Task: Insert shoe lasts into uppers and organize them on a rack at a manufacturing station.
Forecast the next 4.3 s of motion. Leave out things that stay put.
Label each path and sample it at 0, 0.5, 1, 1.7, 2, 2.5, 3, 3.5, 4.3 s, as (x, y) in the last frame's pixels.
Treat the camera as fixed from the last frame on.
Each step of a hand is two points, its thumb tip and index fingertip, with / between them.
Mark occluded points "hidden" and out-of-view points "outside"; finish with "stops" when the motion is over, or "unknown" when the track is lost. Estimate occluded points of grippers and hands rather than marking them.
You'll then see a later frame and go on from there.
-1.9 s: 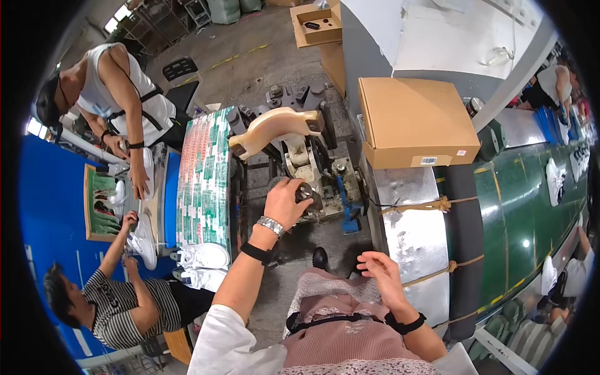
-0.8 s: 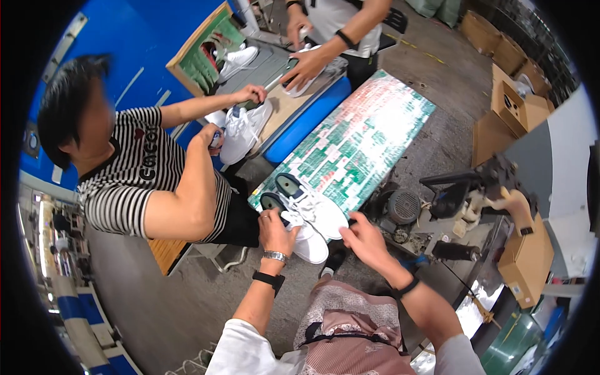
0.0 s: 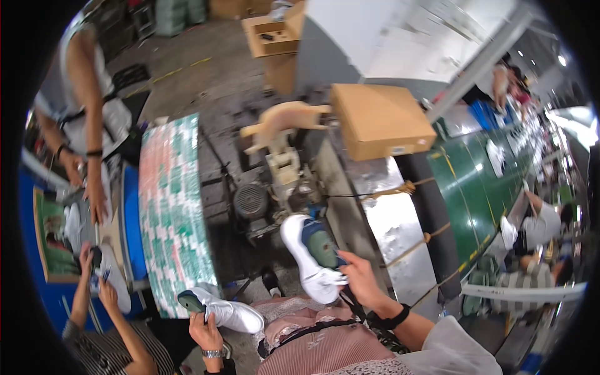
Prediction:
white sneaker: (227, 313) (387, 261) (334, 204) (336, 210) (335, 214) (334, 246) (291, 295) (400, 206) (400, 206)
white sneaker: (310, 260) (405, 251) (405, 251) (405, 251) (405, 251) (405, 251) (405, 251) (414, 244) (339, 209)
green shoe last: (191, 302) (344, 235) hidden hidden hidden hidden (340, 227) (434, 286) (428, 293)
green shoe last: (321, 247) (434, 232) (434, 232) (434, 232) (434, 232) (434, 232) (434, 232) (435, 231) hidden
left hand: (212, 314)/(207, 315) (354, 282)/(347, 276) (309, 210)/(311, 207) (313, 225)/(342, 219) (317, 224)/(341, 212) (316, 257)/(333, 251) (295, 292)/(277, 278) (416, 260)/(409, 237) (314, 211)/(338, 203)
right hand: (343, 270)/(334, 254) (408, 241)/(381, 235) (330, 184)/(345, 154) (322, 204)/(336, 167) (321, 210)/(343, 168) (351, 235)/(366, 202) (368, 224)/(325, 220) (430, 288)/(437, 287) (337, 201)/(357, 163)

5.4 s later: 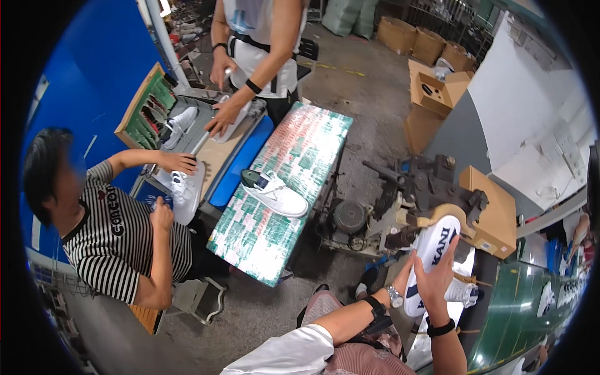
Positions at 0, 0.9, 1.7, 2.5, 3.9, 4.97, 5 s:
white sneaker: (460, 290) (460, 290) (481, 288) (497, 327) stops
white sneaker: (431, 262) (380, 327) (473, 319) (499, 331) stops
green shoe last: hidden (521, 302) outside outside hidden hidden hidden
left hand: (411, 253)/(430, 257) (355, 314)/(353, 300) (473, 299)/(477, 290) outside outside (280, 203)/(256, 192) (281, 198)/(256, 186)
right hand: (419, 260)/(461, 238) (436, 300)/(463, 267) (420, 351)/(440, 348) outside outside (322, 270)/(332, 259) (321, 259)/(330, 249)

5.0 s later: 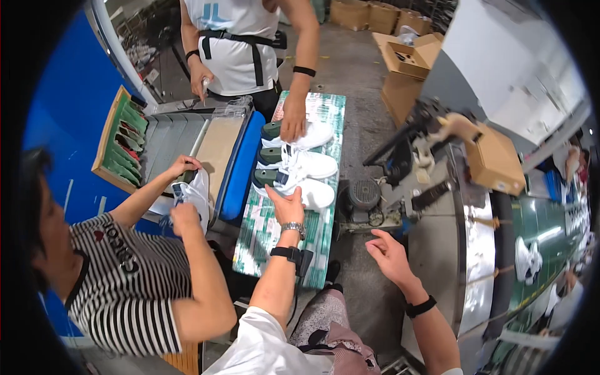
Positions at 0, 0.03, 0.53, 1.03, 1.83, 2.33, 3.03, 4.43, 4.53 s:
white sneaker: (300, 191) (300, 191) (296, 191) (305, 258) (472, 222) (459, 207) (447, 211) (468, 227) (475, 230)
white sneaker: (302, 164) (302, 164) (295, 166) (433, 232) (486, 269) stops
green shoe last: (267, 177) (267, 177) (269, 183) (284, 233) (467, 192) hidden hidden (506, 271) (498, 292)
green shoe last: (271, 156) (271, 156) (274, 158) (463, 218) hidden hidden hidden (509, 259) (509, 259)
left hand: (300, 193)/(268, 189) (299, 187)/(266, 183) (299, 195)/(290, 200) (298, 257)/(288, 260) (455, 217)/(454, 219) (438, 214)/(439, 217) (446, 217)/(454, 217) (464, 245)/(467, 225) (471, 244)/(477, 224)
right hand: (370, 247)/(374, 233) (366, 237)/(369, 224) (293, 156)/(300, 159) (467, 245)/(458, 238) (496, 211)/(489, 189) (473, 200)/(484, 167) (455, 217)/(473, 182) (510, 280)/(498, 272) (498, 296)/(494, 294)

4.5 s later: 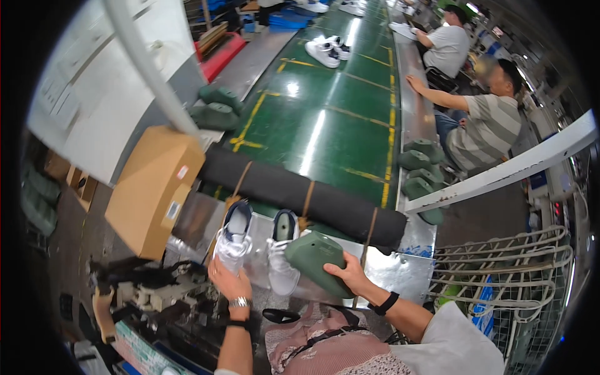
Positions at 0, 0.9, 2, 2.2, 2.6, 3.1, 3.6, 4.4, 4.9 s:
white sneaker: (233, 238) (241, 229) (241, 229) (241, 229) (241, 229) (241, 229) (255, 224) (424, 171) hidden
white sneaker: (283, 254) (187, 321) (172, 339) (171, 343) outside (250, 334) (279, 256) (399, 194) hidden
green shoe last: (321, 263) (347, 266) (347, 266) (347, 266) (347, 266) (347, 266) (347, 266) (383, 317) outside
green shoe last: (284, 226) hidden hidden hidden (175, 333) (236, 287) (364, 254) (345, 278) (391, 351)
left hand: (240, 270)/(217, 257) (178, 333)/(192, 310) (167, 336)/(169, 312) (168, 342)/(170, 316) outside/(220, 370) (248, 338)/(230, 320) (267, 256)/(249, 234) (345, 299)/(344, 285) (394, 366)/(395, 356)
right hand: (326, 266)/(325, 255) (171, 337)/(154, 295) (174, 353)/(145, 319) (176, 355)/(148, 324) (171, 322)/(178, 327) (254, 328)/(258, 268) (333, 270)/(355, 243) (355, 321)/(360, 315) (390, 373)/outside

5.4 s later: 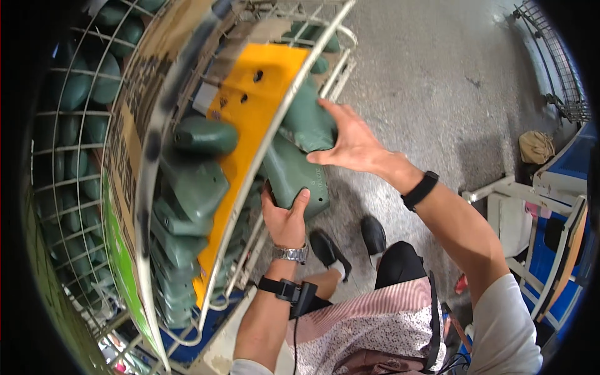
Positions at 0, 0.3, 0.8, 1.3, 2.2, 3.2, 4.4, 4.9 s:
green shoe last: (293, 175) (302, 141) (294, 133) hidden hidden hidden hidden hidden
left hand: (307, 191)/(282, 177) (316, 157)/(282, 140) (283, 142)/(289, 133) (326, 173)/(327, 169) outside outside outside outside
right hand: (315, 159)/(327, 100) (281, 120)/(266, 90) (283, 92)/(277, 77) (279, 86)/(279, 60) outside outside outside outside

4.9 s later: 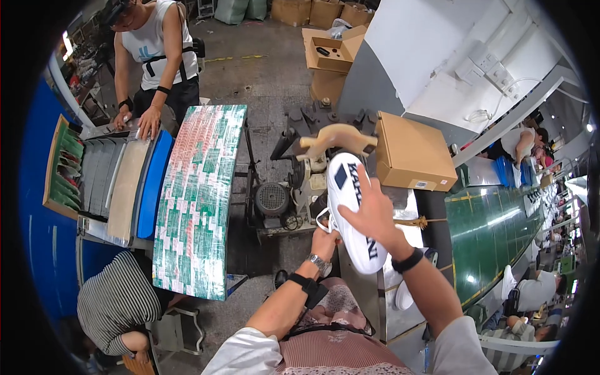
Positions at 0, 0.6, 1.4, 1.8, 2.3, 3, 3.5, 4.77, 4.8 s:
white sneaker: (356, 213) (354, 227) (295, 306) (399, 232) (412, 237) stops
white sneaker: (409, 286) (409, 286) (409, 286) (409, 286) (421, 269) (376, 234) (356, 216) (290, 289) (282, 294)
green shoe last: hidden hidden (353, 214) (441, 292) (418, 326) hidden hidden (437, 328) (437, 328)
green shoe last: (431, 257) (431, 257) (431, 257) (431, 257) (426, 262) hidden hidden (328, 218) (328, 212)
left hand: (338, 231)/(338, 225) (335, 230)/(358, 225) (270, 317)/(259, 297) (380, 254)/(366, 237) (420, 288)/(407, 265) (351, 230)/(365, 229) (335, 217)/(355, 214) (268, 281)/(278, 273) (259, 291)/(267, 277)
right hand: (344, 210)/(362, 168) (344, 230)/(373, 193) (357, 205)/(319, 205) (441, 295)/(427, 286) (414, 332)/(426, 331) (376, 223)/(402, 191) (335, 209)/(361, 164) (348, 210)/(334, 205) (335, 200)/(321, 196)

